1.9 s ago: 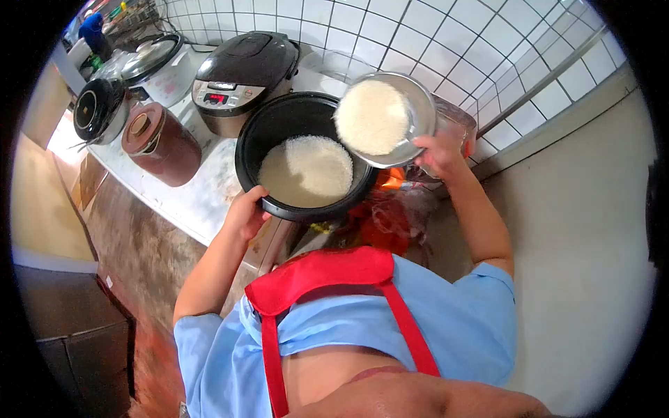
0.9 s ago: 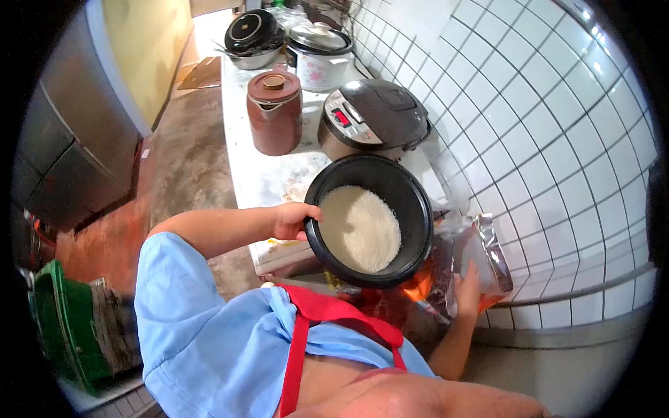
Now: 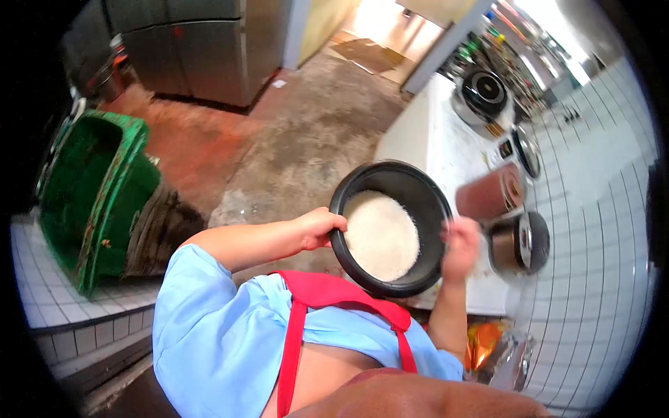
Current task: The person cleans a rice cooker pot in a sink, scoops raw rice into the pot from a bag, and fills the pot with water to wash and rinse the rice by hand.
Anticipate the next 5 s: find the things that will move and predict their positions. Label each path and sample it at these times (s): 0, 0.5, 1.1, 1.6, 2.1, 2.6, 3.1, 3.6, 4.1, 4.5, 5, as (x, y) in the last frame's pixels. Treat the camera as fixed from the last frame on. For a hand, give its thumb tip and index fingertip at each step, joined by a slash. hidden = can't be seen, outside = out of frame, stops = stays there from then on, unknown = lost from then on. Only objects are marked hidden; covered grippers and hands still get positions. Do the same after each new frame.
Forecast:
black rice cooker pot: (391, 229) (267, 128) (191, 71) (144, 57) (102, 67) (73, 87) (55, 105) (47, 118) stops
left hand: (345, 227)/(348, 225) (233, 150)/(235, 150) (177, 78)/(179, 79) (134, 59)/(135, 62) (98, 66)/(98, 67) (70, 84)/(70, 86) (56, 102)/(57, 104) (48, 118)/(49, 122) (47, 118)/(48, 123) (47, 103)/(48, 105) unknown
right hand: (447, 241)/(443, 234) (301, 105)/(292, 103) (222, 39)/(223, 39) (165, 29)/(164, 31) (114, 38)/(114, 39) (80, 62)/(80, 63) (58, 88)/(59, 88) (46, 111)/(47, 112) unknown

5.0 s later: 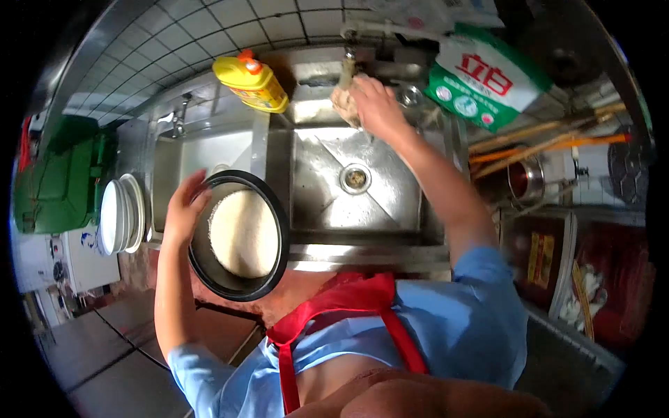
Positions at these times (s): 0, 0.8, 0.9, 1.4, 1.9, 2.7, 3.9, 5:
left hand: (207, 189)/(203, 169) (259, 50)/(253, 44) (263, 45)/(255, 36) (395, 179)/(399, 153) (419, 184)/(412, 183) (373, 138)/(377, 147) (367, 122)/(369, 121) (363, 116)/(355, 115)
right hand: (357, 104)/(348, 89) (271, 52)/(241, 73) (285, 55)/(252, 77) (353, 94)/(320, 92) (336, 172)/(342, 169) (353, 158)/(359, 165) (363, 121)/(355, 120) (364, 129)/(364, 120)

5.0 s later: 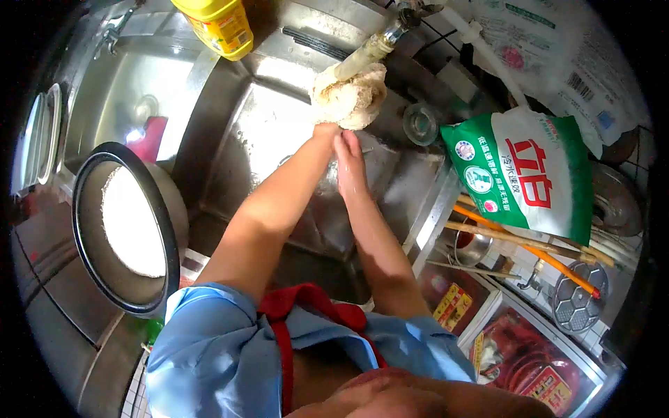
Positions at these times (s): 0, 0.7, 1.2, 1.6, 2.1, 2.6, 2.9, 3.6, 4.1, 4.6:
black rice cooker pot: (130, 227) (130, 227) (130, 227) (130, 227) (130, 227) (130, 227) (130, 227) (130, 227) (138, 212) (171, 225)
beige rag: (349, 96) (353, 72) (365, 71) (363, 72) (355, 72) stops
left hand: (345, 111)/(336, 101) (319, 69)/(316, 56) (338, 74)/(331, 55) (331, 78)/(320, 52) (314, 124)/(343, 122) (337, 120)/(349, 124) (333, 102)/(334, 104) (301, 168)/(304, 145) (83, 232)/(79, 222) (96, 243)/(95, 223)
right hand: (338, 135)/(345, 121) (380, 82)/(399, 76) (378, 109)/(387, 107) (339, 127)/(331, 127) (320, 93)/(314, 101) (304, 100)/(303, 103) (328, 139)/(328, 129) (326, 147)/(322, 149) (241, 207)/(243, 193) (244, 240)/(245, 234)

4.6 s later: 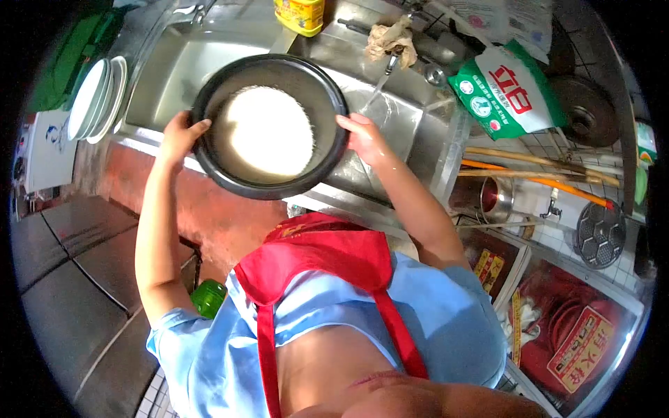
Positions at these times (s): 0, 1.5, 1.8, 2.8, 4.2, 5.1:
black rice cooker pot: (270, 126) (367, 112) (366, 110) (373, 113) stops
left hand: (206, 121)/(201, 115) (334, 125)/(331, 125) (332, 125)/(331, 125) (337, 127)/(337, 126) (336, 133)/(336, 131) (337, 133)/(337, 131)
right hand: (340, 117)/(336, 120) (391, 48)/(404, 53) stops

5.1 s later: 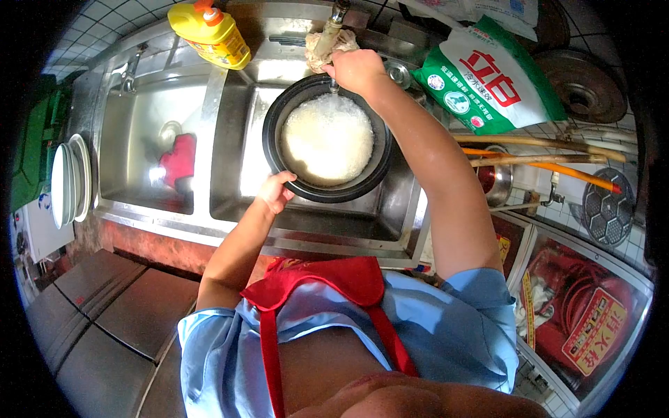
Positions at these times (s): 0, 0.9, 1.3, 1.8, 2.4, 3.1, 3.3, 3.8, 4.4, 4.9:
black rice cooker pot: (327, 138) (329, 140) (328, 141) (327, 139) (325, 140) (323, 142) (322, 143) (291, 169) (238, 218) (236, 232)
left hand: (293, 176)/(292, 174) (296, 176)/(294, 176) (296, 176)/(294, 176) (295, 174)/(292, 174) (293, 174)/(290, 172) (291, 176)/(289, 174) (290, 176)/(289, 175) (265, 208)/(264, 207) (223, 265)/(221, 262) (219, 271)/(219, 265)
right hand: (325, 70)/(342, 66) (326, 70)/(342, 66) (326, 70)/(342, 65) (325, 70)/(343, 66) (323, 68)/(343, 68) (326, 70)/(343, 66) (327, 69)/(343, 65) (327, 59)/(345, 61) (330, 54)/(349, 66) (232, 201)/(227, 181)

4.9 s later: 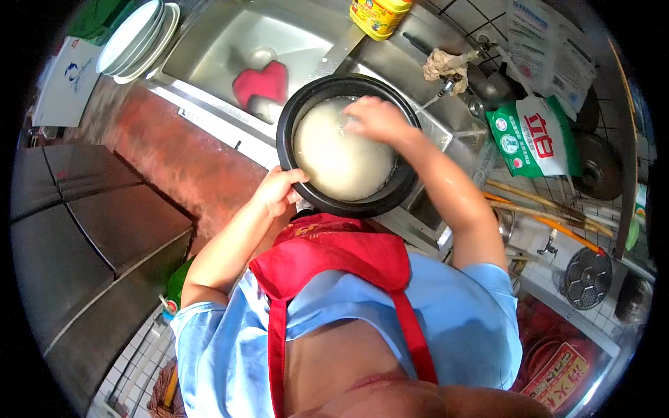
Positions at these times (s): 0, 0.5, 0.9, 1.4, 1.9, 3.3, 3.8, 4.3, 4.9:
black rice cooker pot: (349, 145) (344, 152) (342, 158) stops
right hand: (354, 121)/(353, 105) (322, 187)/(310, 161) (367, 192)/(351, 189) (346, 188)/(348, 184) (346, 151)/(343, 138) (357, 186)/(355, 165) (330, 173)/(315, 167) (359, 177)/(361, 159) (327, 173)/(311, 171)

